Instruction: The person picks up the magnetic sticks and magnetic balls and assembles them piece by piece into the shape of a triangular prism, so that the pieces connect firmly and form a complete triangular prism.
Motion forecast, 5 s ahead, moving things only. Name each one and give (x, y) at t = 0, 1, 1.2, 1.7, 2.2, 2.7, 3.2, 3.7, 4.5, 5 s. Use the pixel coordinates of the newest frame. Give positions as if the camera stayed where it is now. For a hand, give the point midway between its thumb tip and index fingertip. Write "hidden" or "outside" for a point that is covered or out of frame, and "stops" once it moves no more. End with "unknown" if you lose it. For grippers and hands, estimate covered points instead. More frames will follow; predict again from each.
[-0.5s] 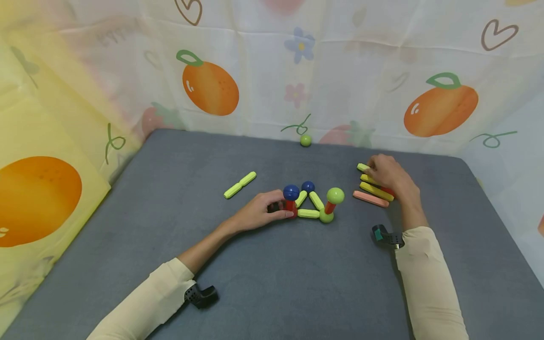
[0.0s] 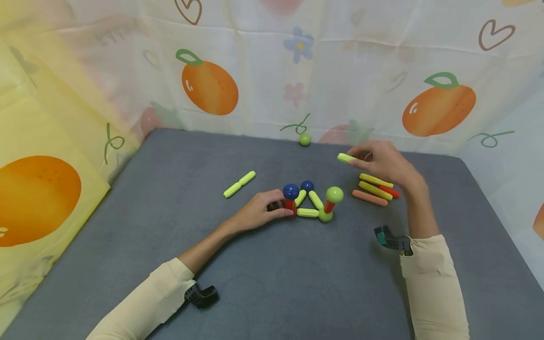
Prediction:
magnetic stick and ball structure: (310, 202) (309, 203) (309, 203) (310, 203) (309, 201) (311, 197) (315, 193) (307, 190) (307, 189) (312, 191)
short lime magnetic stick: (348, 159) (312, 193) (313, 193) (314, 193) (313, 191) (314, 188) (318, 182) (317, 182) (315, 178) (315, 177)
long pink magnetic stick: (370, 197) (370, 197) (370, 197) (370, 197) (373, 202) (371, 208) (344, 206) (306, 199) (306, 190) (314, 194)
left hand: (286, 210) (287, 210) (286, 211) (286, 210) (286, 208) (287, 205) (292, 199) stops
right hand: (342, 164) (307, 196) (308, 197) (314, 184) (365, 206) (368, 213) (348, 216) (306, 208) (305, 198) (323, 200)

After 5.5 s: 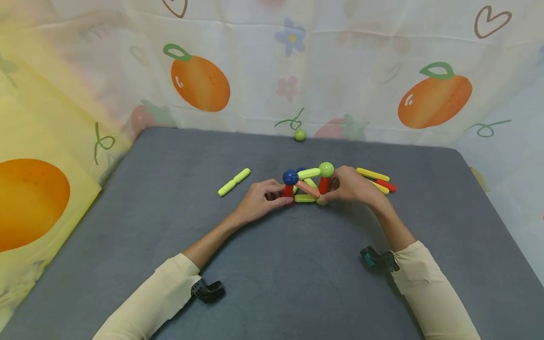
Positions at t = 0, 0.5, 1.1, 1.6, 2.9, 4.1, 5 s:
short lime magnetic stick: (309, 173) (309, 176) (298, 173) (309, 166) (314, 161) stops
long pink magnetic stick: (309, 189) (307, 189) (298, 190) (307, 177) (311, 173) stops
short red magnetic stick: (387, 185) (387, 185) (387, 185) (387, 185) (387, 185) (386, 187) (378, 176)
left hand: (284, 195) (284, 193) (277, 191) (285, 186) (291, 181) stops
right hand: (317, 198) (316, 197) (301, 202) (317, 202) (319, 186) (380, 187) (371, 181)

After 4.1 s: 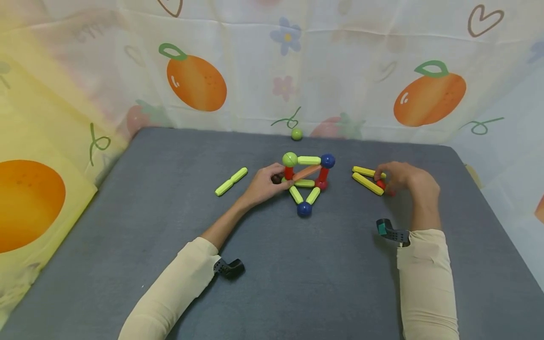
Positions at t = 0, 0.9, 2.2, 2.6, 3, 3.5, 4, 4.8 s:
short red magnetic stick: (382, 185) (374, 174) (305, 200) (306, 200) (304, 202) stops
green magnetic ball: (297, 134) (297, 134) (297, 134) (297, 134) (297, 134) (297, 134) (304, 137) (327, 142)
right hand: (376, 185) (367, 179) (301, 205) (299, 206) (316, 165) (300, 140) (297, 146) (314, 143)

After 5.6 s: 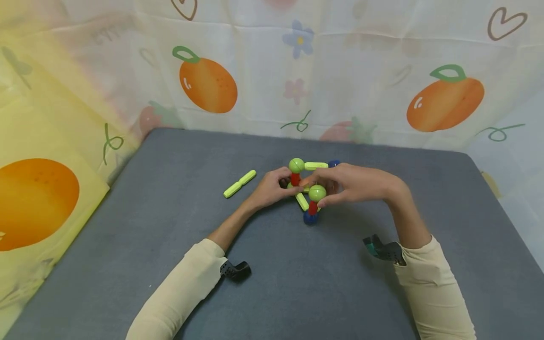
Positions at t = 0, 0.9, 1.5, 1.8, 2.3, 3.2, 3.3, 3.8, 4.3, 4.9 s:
short lime magnetic stick: (248, 177) (248, 177) (248, 177) (248, 177) (249, 174) (288, 166) (296, 173) (305, 184) (304, 183) (307, 179)

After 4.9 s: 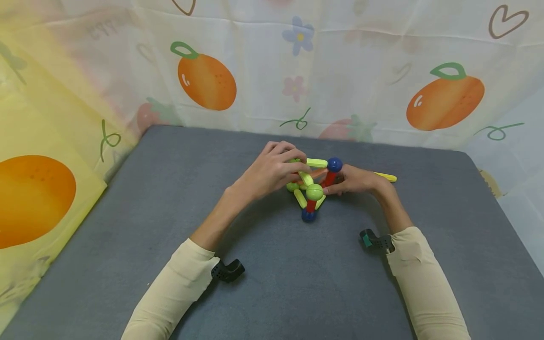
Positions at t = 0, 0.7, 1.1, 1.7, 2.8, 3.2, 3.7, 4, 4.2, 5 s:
magnetic stick and ball structure: (312, 186) (312, 186) (312, 187) (312, 186) (312, 191) (312, 190) (307, 180) (306, 179) (311, 178) (310, 167)
short lime magnetic stick: (316, 162) (316, 163) (315, 162) (316, 163) hidden hidden (308, 159) (304, 158) (304, 160) (299, 153)
long pink magnetic stick: (318, 174) (317, 173) (318, 174) (317, 173) hidden hidden (310, 170) (306, 169) (307, 167) (302, 174)
short red magnetic stick: (311, 206) (311, 205) (311, 206) (310, 205) (311, 205) (311, 205) (309, 200) (317, 198) (326, 194) (328, 177)
green magnetic ball: (314, 192) (314, 191) (314, 192) (314, 191) (313, 191) (314, 191) (311, 187) (320, 184) (328, 180) (331, 164)
short lime magnetic stick: (306, 178) (305, 175) (304, 176) (305, 175) hidden hidden (300, 172) (302, 173) (309, 175) (311, 165)
short lime magnetic stick: (235, 189) (235, 189) (243, 189) (254, 172) (327, 180) (327, 178) (321, 172) (321, 168) (325, 165) (321, 152)
long yellow magnetic stick: (388, 194) (388, 194) (388, 194) (388, 194) (388, 194) (388, 194) (388, 194) (388, 194) (388, 194) (357, 192)
left hand: (301, 177) (289, 168) (243, 188) (251, 178) (323, 178) (321, 171) (288, 172) (288, 186) (292, 189) (296, 177)
right hand: (319, 190) (318, 190) (318, 190) (318, 190) (325, 191) (324, 192) (316, 185) (315, 174) (333, 171) (349, 197)

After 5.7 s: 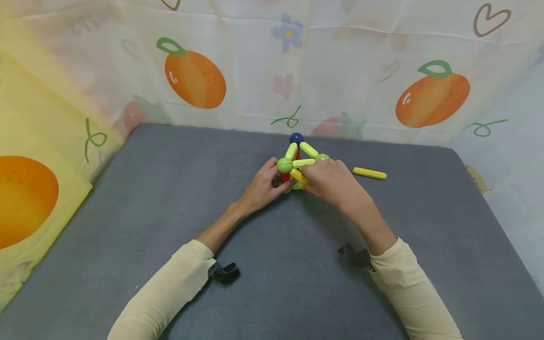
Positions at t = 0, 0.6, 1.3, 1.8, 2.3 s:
left hand: (287, 178) (288, 179) (288, 179) (288, 181) (277, 173)
right hand: (301, 186) (310, 180) (307, 186) (311, 187) (326, 191)

